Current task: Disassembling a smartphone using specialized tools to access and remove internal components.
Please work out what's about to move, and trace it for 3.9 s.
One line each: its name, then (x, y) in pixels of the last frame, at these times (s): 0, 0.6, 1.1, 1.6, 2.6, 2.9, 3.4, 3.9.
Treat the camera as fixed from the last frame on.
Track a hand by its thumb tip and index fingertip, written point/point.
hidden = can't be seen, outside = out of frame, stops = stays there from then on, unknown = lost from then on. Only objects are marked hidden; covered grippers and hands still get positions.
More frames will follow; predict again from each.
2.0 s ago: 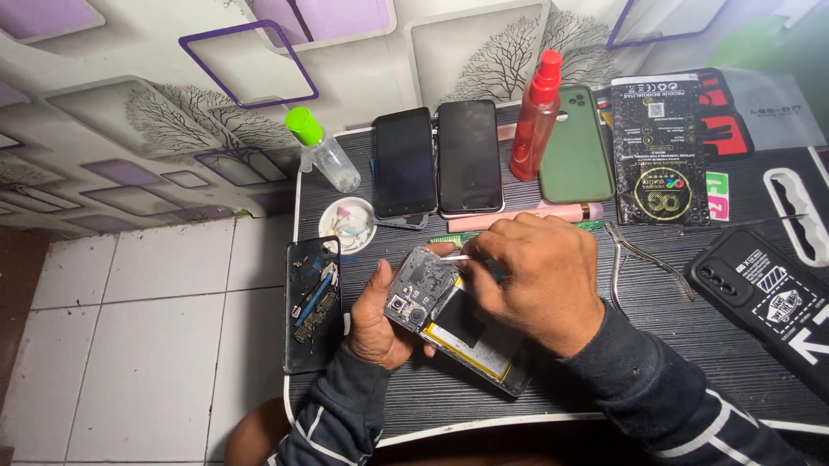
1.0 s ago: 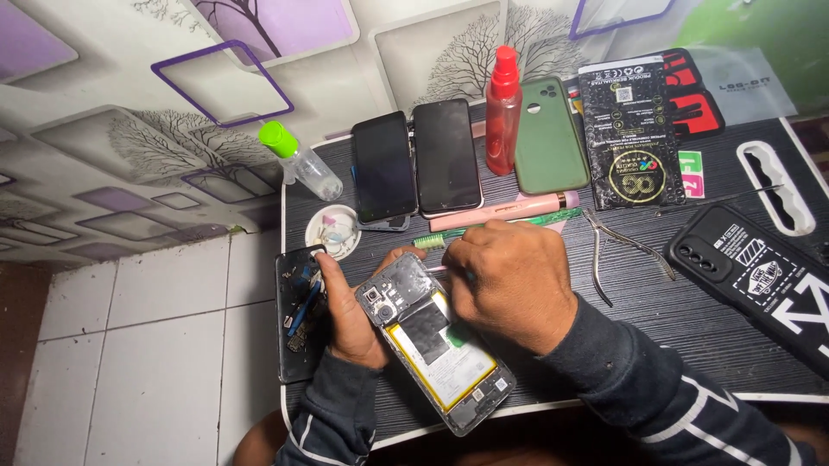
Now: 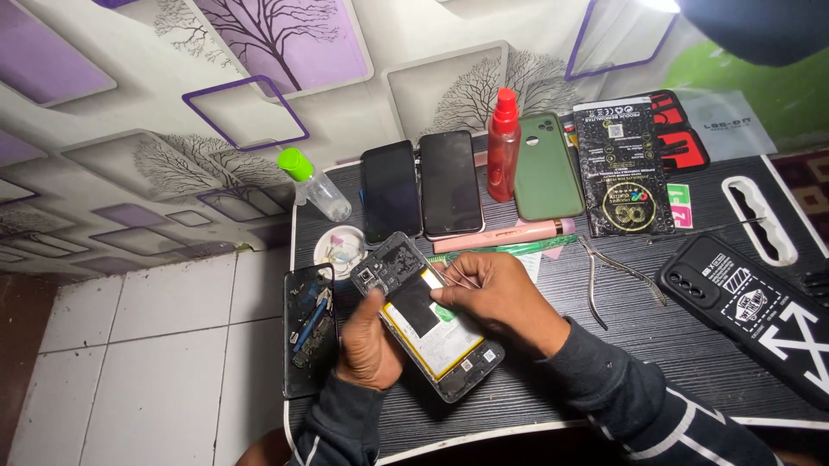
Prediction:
opened smartphone with exposed battery: (427, 317) (419, 324) (427, 325) (429, 326) (434, 331) (433, 334) (429, 336) (425, 360)
pink tweezers: (457, 277) (468, 264) (466, 272) (468, 271) (459, 271) (455, 272) (476, 259) (464, 280)
left hand: (381, 289)/(421, 268) (419, 283)/(415, 262) (415, 288)/(402, 236) (414, 290)/(405, 239) (422, 299)/(413, 240) (422, 302)/(413, 240) (392, 293)/(421, 242) (349, 285)/(421, 245)
right hand: (433, 296)/(449, 295) (470, 271)/(466, 268) (464, 274)/(474, 278) (468, 273)/(476, 277) (473, 269)/(477, 271) (471, 264)/(477, 267) (478, 265)/(475, 257) (448, 301)/(456, 298)

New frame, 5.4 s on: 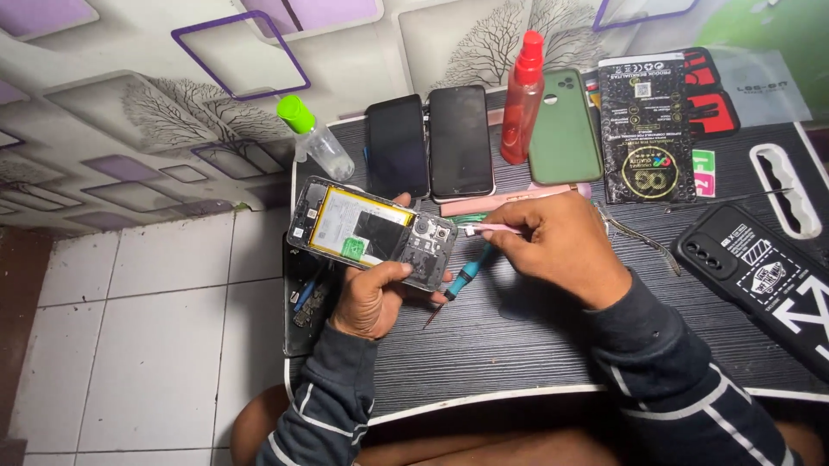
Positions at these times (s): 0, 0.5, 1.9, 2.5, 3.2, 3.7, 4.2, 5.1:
opened smartphone with exposed battery: (372, 233) (380, 235) (385, 236) (388, 237) (389, 239) (386, 240) (380, 236) (371, 235)
pink tweezers: (492, 228) (469, 259) (459, 276) (455, 283) (454, 286) (458, 285) (465, 280) (469, 276)
left hand: (410, 272)/(406, 199) (420, 274)/(420, 208) (413, 280)/(429, 215) (417, 279)/(432, 213) (407, 257)/(433, 214) (396, 247)/(429, 215) (381, 245)/(423, 205) (367, 249)/(404, 198)
right hand: (494, 234)/(486, 227) (482, 259)/(482, 258) (473, 274)/(471, 264) (469, 281)/(473, 275) (462, 283)/(460, 274) (456, 284)/(458, 285) (468, 278)/(474, 281) (478, 274)/(478, 276)

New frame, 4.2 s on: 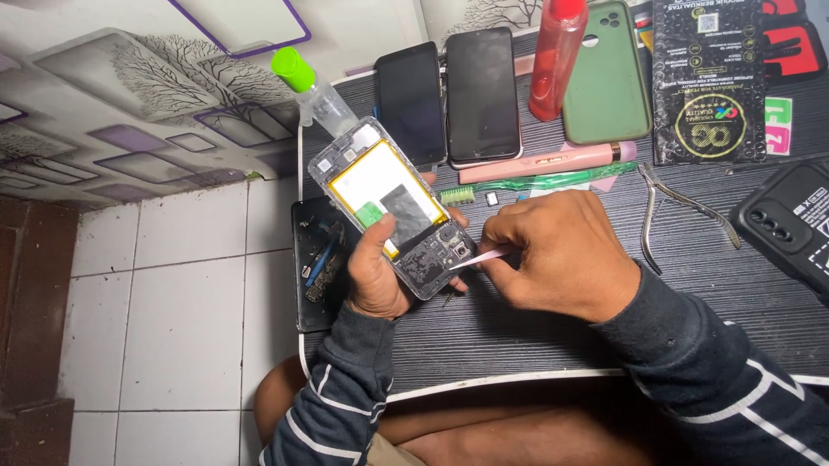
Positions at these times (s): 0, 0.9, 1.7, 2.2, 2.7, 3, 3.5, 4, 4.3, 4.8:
opened smartphone with exposed battery: (390, 208) (380, 208) (379, 208) (378, 207) (372, 210) (370, 211) (368, 212) stops
pink tweezers: (484, 256) (489, 251) (487, 249) (478, 245) (483, 243) (485, 243) (486, 243) (488, 233) (484, 252) (477, 253)
teal precision screwdriver: (474, 266) (474, 266) (474, 266) (474, 266) (474, 266) (474, 266) (474, 266) (490, 262) (494, 252) (488, 247)
left hand: (392, 219)/(437, 172) (375, 224)/(416, 165) (377, 222)/(412, 168) (382, 222)/(407, 172) (375, 216)/(403, 177) (372, 215)/(400, 178) (372, 215)/(399, 178) (354, 214)/(387, 179) (356, 211)/(387, 178) (362, 215)/(386, 178)
right hand: (488, 254)/(495, 257) (499, 249)/(499, 251) (494, 244)/(496, 247) (490, 243)/(496, 240) (487, 241)/(492, 245) (489, 241)/(490, 252) (486, 242)/(486, 246) (482, 235)/(480, 237) (477, 251)/(481, 258) (477, 250)/(483, 255)

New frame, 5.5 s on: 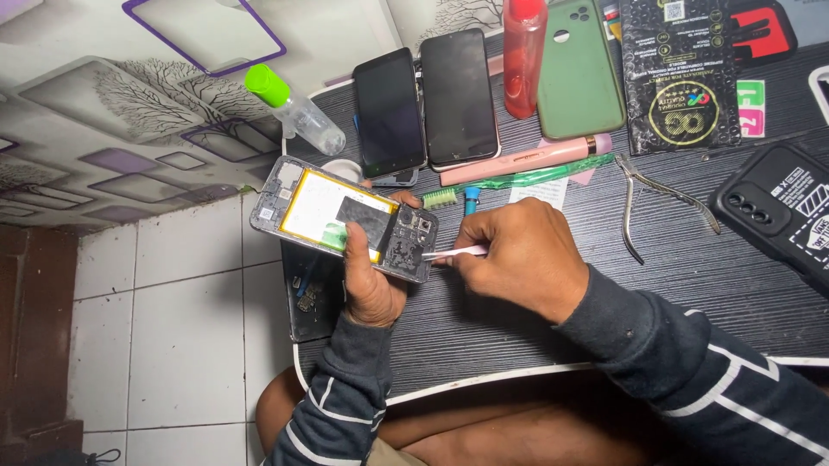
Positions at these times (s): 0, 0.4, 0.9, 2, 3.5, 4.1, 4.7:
opened smartphone with exposed battery: (345, 220) (346, 221) (344, 219) (352, 217) (383, 221) (385, 223) (389, 234)
pink tweezers: (464, 251) (460, 257) (481, 231) (481, 225) (459, 234) (471, 226) (465, 247)
left hand: (348, 224)/(367, 184) (340, 225)/(367, 185) (321, 220)/(368, 181) (316, 229)/(382, 175) (333, 233)/(403, 184) (338, 223)/(418, 185) (380, 244)/(426, 228)
right hand: (460, 250)/(464, 257) (449, 263)/(451, 265) (472, 231)/(477, 238) (481, 225)/(485, 230) (464, 235)/(473, 231) (462, 227)/(479, 227) (447, 253)/(466, 252)

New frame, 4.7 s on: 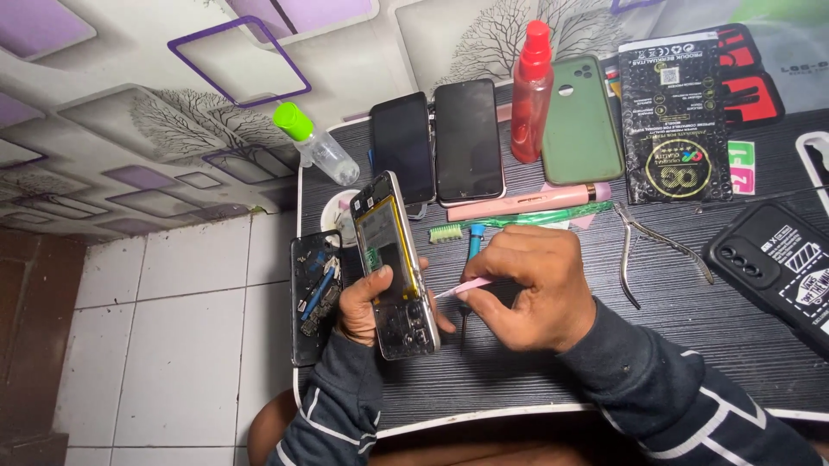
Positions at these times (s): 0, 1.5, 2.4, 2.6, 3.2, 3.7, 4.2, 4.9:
pink tweezers: (469, 285) (489, 268) (489, 264) (493, 263) (490, 265) (494, 260) (502, 247) (509, 232)
left hand: (386, 274)/(431, 261) (411, 262)/(407, 243) (418, 265)/(410, 241) (416, 264)/(409, 240) (417, 264)/(412, 240) (415, 263)/(410, 244) (412, 259)/(407, 242) (399, 249)/(400, 235)
right hand: (452, 290)/(469, 289) (459, 260)/(463, 270) (469, 251)/(470, 268) (472, 249)/(475, 268) (465, 258)/(464, 269) (469, 254)/(469, 269) (470, 251)/(468, 263) (471, 250)/(465, 255)

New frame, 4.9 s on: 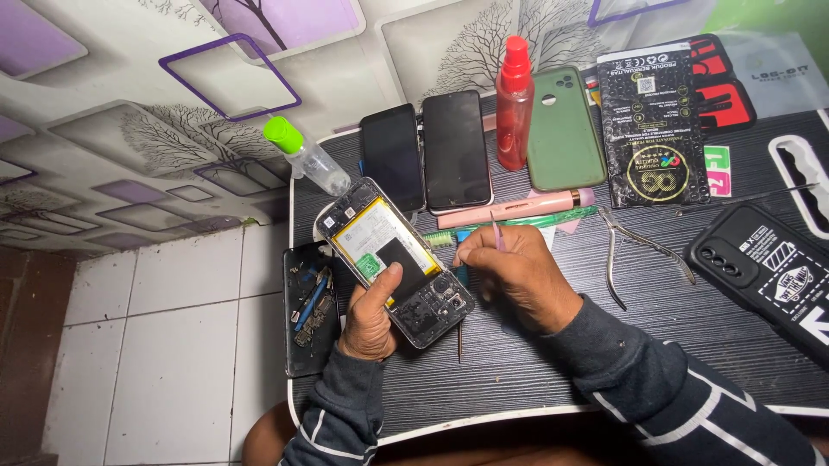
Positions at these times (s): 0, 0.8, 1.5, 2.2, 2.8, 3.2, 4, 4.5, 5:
opened smartphone with exposed battery: (395, 263) (395, 269) (396, 265) (388, 266) (374, 263) (384, 264) (377, 268) (390, 266) (404, 261)
pink tweezers: (497, 238) (512, 232) (513, 230) (497, 241) (461, 326) (511, 236) (448, 277) (446, 283) (453, 276)
left hand: (390, 257)/(391, 243) (418, 277)/(412, 244) (397, 289)/(394, 265) (340, 266)/(411, 225) (386, 289)/(405, 223) (419, 292)/(416, 229) (383, 297)/(408, 230) (423, 297)/(433, 254) (416, 292)/(406, 247)
right hand: (461, 256)/(456, 261) (472, 246)/(467, 252) (471, 242)/(468, 253) (450, 251)/(447, 258) (427, 304)/(412, 288) (497, 256)/(480, 206) (445, 274)/(461, 274) (442, 284)/(461, 282) (446, 279)/(468, 275)

